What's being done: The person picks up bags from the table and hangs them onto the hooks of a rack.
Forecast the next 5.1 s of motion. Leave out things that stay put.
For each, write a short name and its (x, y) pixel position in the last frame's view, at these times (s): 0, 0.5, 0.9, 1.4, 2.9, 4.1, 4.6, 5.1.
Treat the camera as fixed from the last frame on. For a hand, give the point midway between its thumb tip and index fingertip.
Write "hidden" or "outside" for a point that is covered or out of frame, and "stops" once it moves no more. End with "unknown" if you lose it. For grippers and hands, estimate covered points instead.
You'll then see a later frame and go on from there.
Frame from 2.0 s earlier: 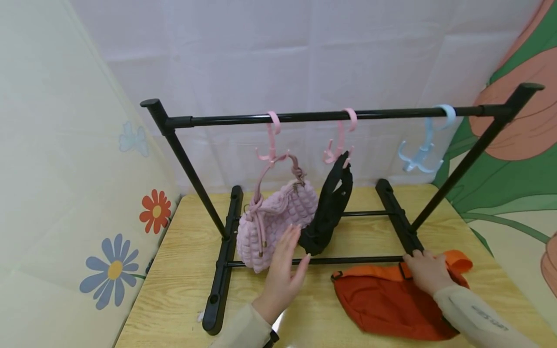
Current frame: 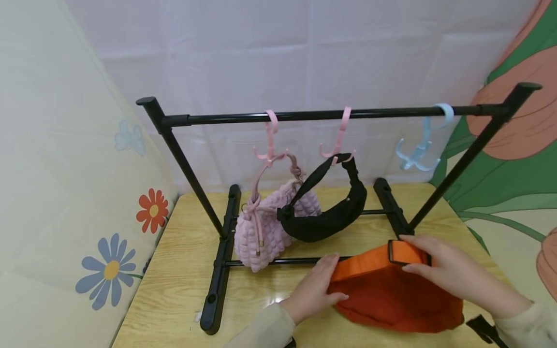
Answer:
orange waist bag: (399, 293) (398, 291) (397, 292) (389, 286) (385, 257) (395, 258) (402, 255) (408, 250)
left hand: (347, 277) (344, 276) (343, 267) (347, 250) (349, 205) (359, 196) (366, 193) (369, 187)
right hand: (406, 255) (408, 254) (416, 245) (421, 241) (439, 220) (456, 195) (467, 185) (474, 176)

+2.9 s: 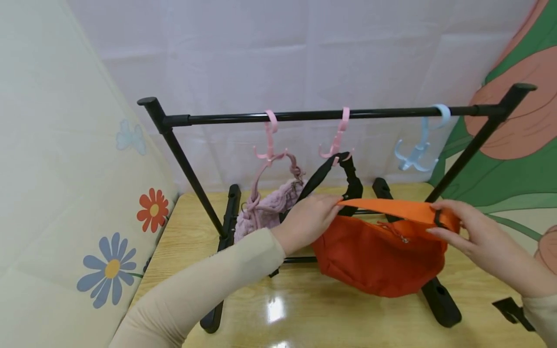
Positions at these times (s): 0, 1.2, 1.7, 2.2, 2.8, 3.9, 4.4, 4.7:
orange waist bag: (383, 255) (393, 256) (400, 253) (405, 249) (411, 240) (410, 229) stops
left hand: (348, 204) (358, 196) (364, 193) (367, 186) (368, 182) (368, 169) stops
right hand: (436, 219) (453, 195) (464, 184) (471, 175) (475, 160) (470, 145) (465, 145) (460, 146)

